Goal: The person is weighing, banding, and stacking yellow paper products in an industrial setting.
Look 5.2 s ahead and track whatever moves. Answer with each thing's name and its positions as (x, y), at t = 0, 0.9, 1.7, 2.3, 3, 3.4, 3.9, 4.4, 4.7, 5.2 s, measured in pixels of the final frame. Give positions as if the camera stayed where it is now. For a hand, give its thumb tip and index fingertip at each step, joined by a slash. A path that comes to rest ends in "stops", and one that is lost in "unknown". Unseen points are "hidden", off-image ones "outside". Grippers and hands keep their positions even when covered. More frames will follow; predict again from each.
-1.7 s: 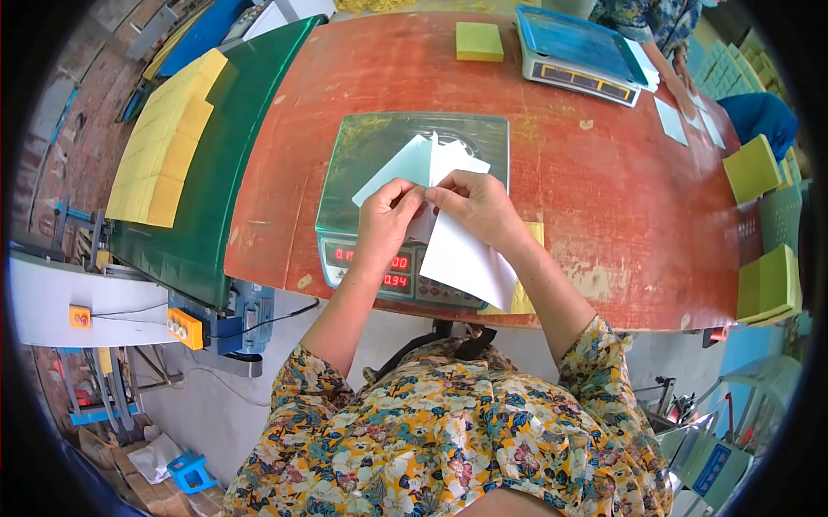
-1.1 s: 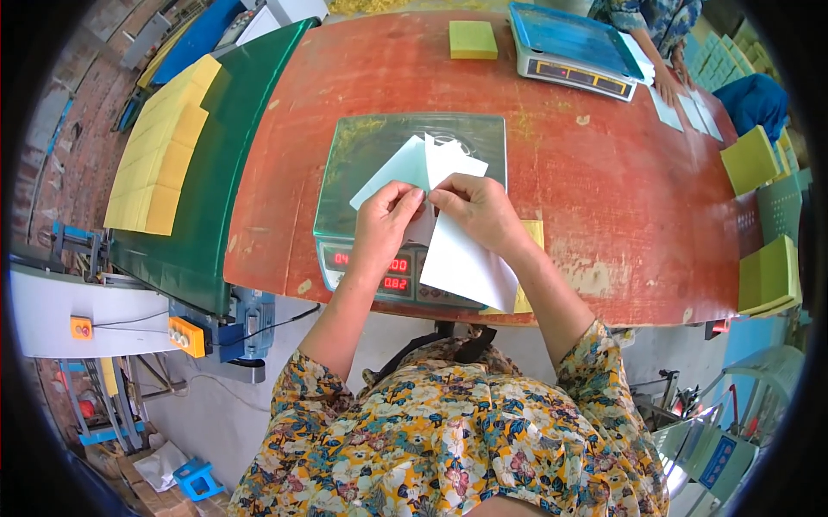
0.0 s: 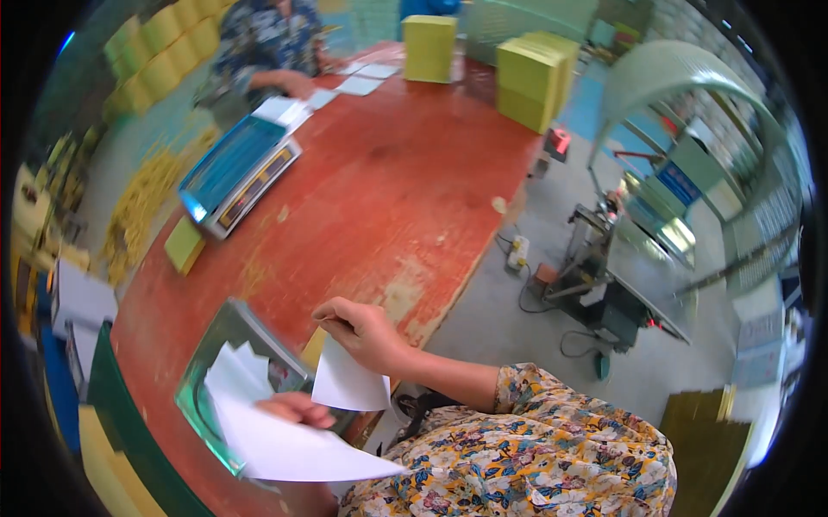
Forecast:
stack of yellow paper: (525, 85) (525, 85) (525, 85) (525, 85) (525, 85) (525, 85) (525, 85) (532, 94) (522, 103) (525, 108)
white paper sheet: (308, 450) (589, 213) (506, 141) (518, 45) (519, 66) (518, 66) (535, 56) (522, 73) stops
white paper sheet: (349, 380) (605, 249) (529, 178) (567, 116) (573, 111) (568, 116) (564, 143) (550, 136) (547, 145) (543, 144)
left hand: (280, 435)/(289, 425) (585, 228)/(581, 220) (507, 135)/(508, 139) (509, 37)/(498, 27) (499, 47)/(496, 42) (497, 46)/(495, 43) (524, 38)/(518, 29) (527, 56)/(517, 50) (517, 60)/(511, 53) (520, 59)/(514, 55)
right hand: (328, 322)/(324, 315) (611, 253)/(608, 249) (546, 176)/(541, 178) (567, 120)/(559, 117) (575, 114)/(568, 117) (570, 119)/(563, 119) (564, 136)/(559, 137) (558, 129)/(551, 133) (548, 139)/(546, 140) (546, 147)/(544, 143)

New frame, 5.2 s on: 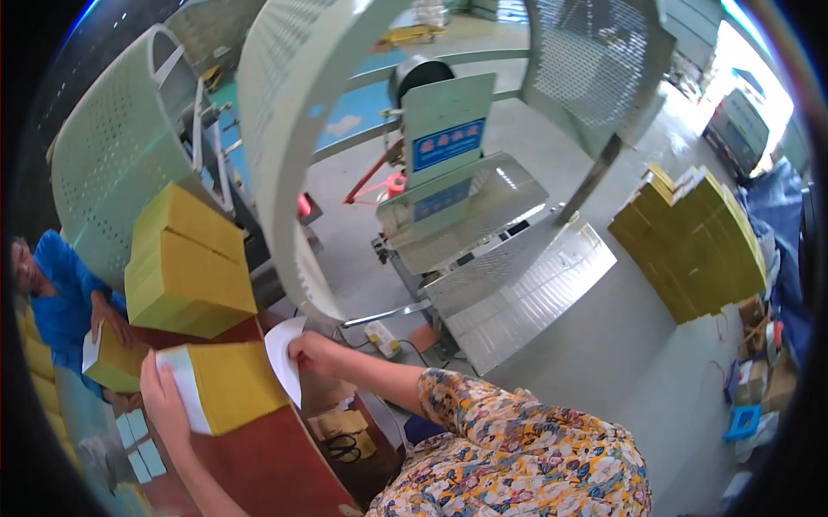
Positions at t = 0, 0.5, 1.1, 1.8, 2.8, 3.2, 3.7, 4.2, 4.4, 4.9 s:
stack of yellow paper: (230, 384) (299, 480) (308, 491) (312, 492) (306, 503) (308, 505) (429, 450) (536, 289) (533, 277) (530, 279)
white paper sheet: (184, 388) outside outside hidden hidden hidden hidden hidden hidden hidden
white paper sheet: (285, 358) (351, 428) (289, 415) (295, 418) (287, 444) (284, 455) (451, 390) hidden hidden hidden
left hand: (159, 374)/(151, 359) outside outside outside outside outside (359, 494)/(373, 467) (487, 309)/(489, 302) (491, 292)/(494, 288) (509, 296)/(496, 297)
right hand: (291, 358)/(283, 354) (341, 430)/(335, 435) (306, 426)/(291, 420) (308, 425)/(290, 425) (280, 444)/(275, 439) (296, 458)/(286, 448) (475, 405)/(455, 393) (574, 254)/(558, 250) (564, 247)/(549, 245) (563, 249)/(549, 252)

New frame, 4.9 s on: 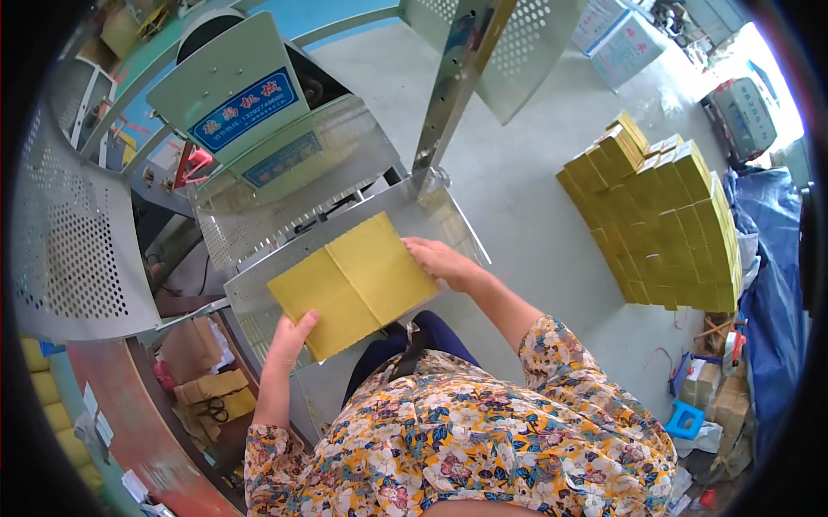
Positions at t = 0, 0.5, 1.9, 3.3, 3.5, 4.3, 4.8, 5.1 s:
stack of yellow paper: (353, 284) (348, 227) (369, 201) (362, 211) (362, 267) (361, 272) (362, 273) (378, 272)
left hand: (310, 310)/(311, 300) (339, 281)/(329, 271) (353, 272)/(311, 246) (318, 257)/(310, 240) (308, 273)/(309, 277) (286, 301)/(305, 284) (290, 303)/(308, 286) (309, 300)/(328, 283)
right hand: (409, 248)/(396, 245) (412, 201)/(404, 190) (289, 249)/(271, 200) (423, 214)/(419, 203) (410, 228)/(424, 228) (423, 231)/(416, 223) (434, 230)/(415, 221) (445, 231)/(426, 223)

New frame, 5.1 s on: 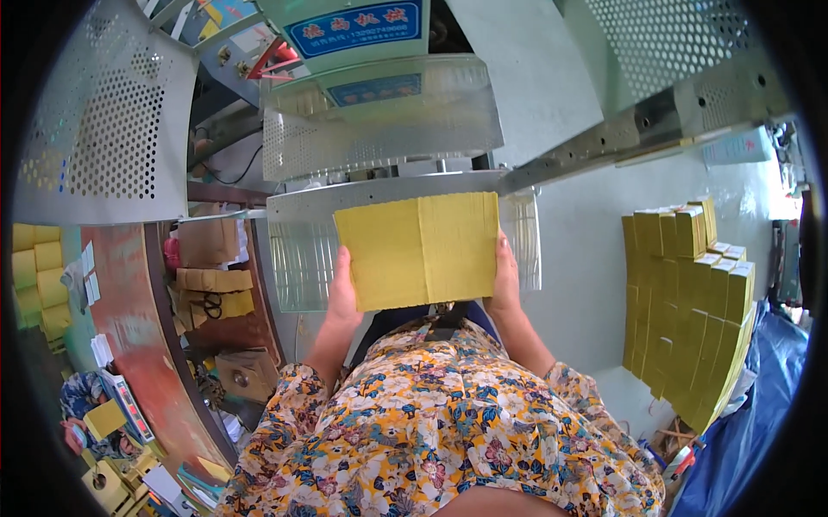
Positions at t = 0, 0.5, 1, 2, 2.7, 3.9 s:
stack of yellow paper: (419, 249) (428, 164) (415, 174) (450, 165) (419, 240) (543, 318)
left hand: (341, 249)/(366, 237) (352, 157)/(372, 150) (347, 178)/(357, 163) (387, 155)/(400, 150) (350, 247)/(366, 242) (506, 283)/(509, 276)
right hand: (501, 239)/(486, 221) (508, 153)/(493, 140) (493, 166)/(480, 145) (509, 163)/(500, 148) (488, 233)/(481, 208) (586, 332)/(576, 314)

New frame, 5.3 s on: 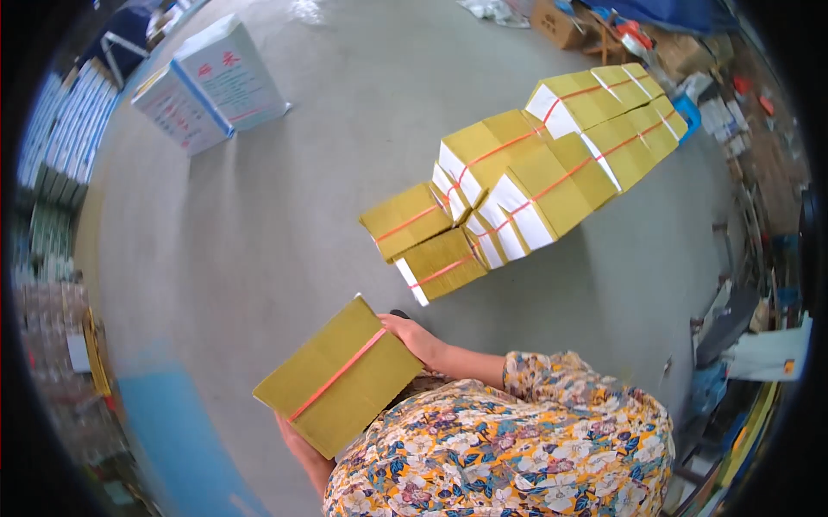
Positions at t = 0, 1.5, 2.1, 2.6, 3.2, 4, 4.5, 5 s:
stack of yellow paper: (338, 376) (398, 213) (403, 220) (404, 215) (407, 209) hidden hidden hidden
left hand: (284, 409)/(287, 396) (436, 198)/(446, 206) (412, 188)/(420, 184) (404, 177)/(426, 167) (413, 211)/(448, 201) (481, 300)/(487, 294) (622, 430)/(625, 424) (646, 449)/(646, 442)
right hand: (381, 325)/(365, 322) (362, 243)/(375, 251) (356, 238)/(382, 251) (359, 239)/(381, 252) (360, 263)/(373, 268) (473, 407)/(475, 397) (568, 446)/(568, 439) (623, 492)/(623, 487)

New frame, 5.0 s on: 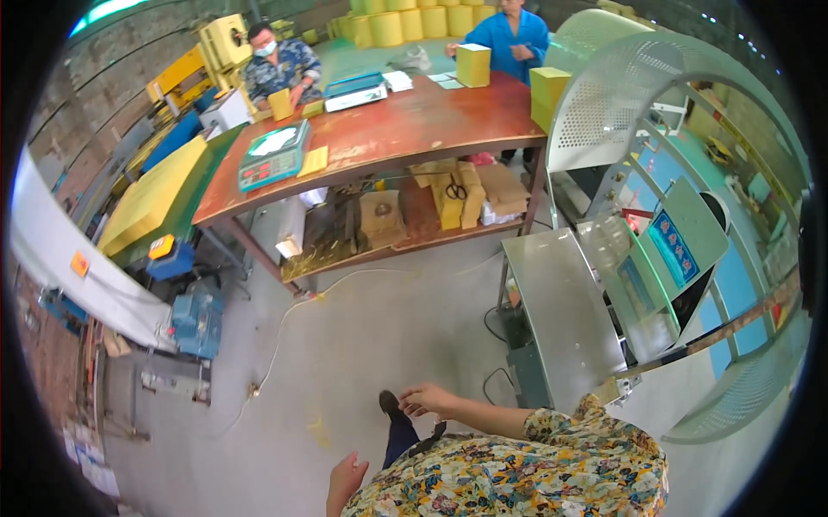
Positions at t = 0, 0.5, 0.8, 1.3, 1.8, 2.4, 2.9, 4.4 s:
loose bunch of white sheets: (273, 141) (273, 141) (273, 141) (279, 139) (281, 139) (279, 129) (294, 132) (293, 131)
left hand: (366, 461)/(356, 453) (286, 241)/(284, 235) (284, 148)/(282, 148) (285, 149)/(278, 150) (280, 149)/(277, 144) (268, 131)/(265, 121) (297, 144)/(296, 138) (295, 139)/(295, 143)
right hand: (406, 399)/(400, 400) (372, 300)/(367, 302) (362, 233)/(357, 236) (334, 175)/(328, 180) (303, 147)/(297, 150) (273, 143)/(271, 142) (313, 153)/(310, 155) (309, 136)/(307, 135)

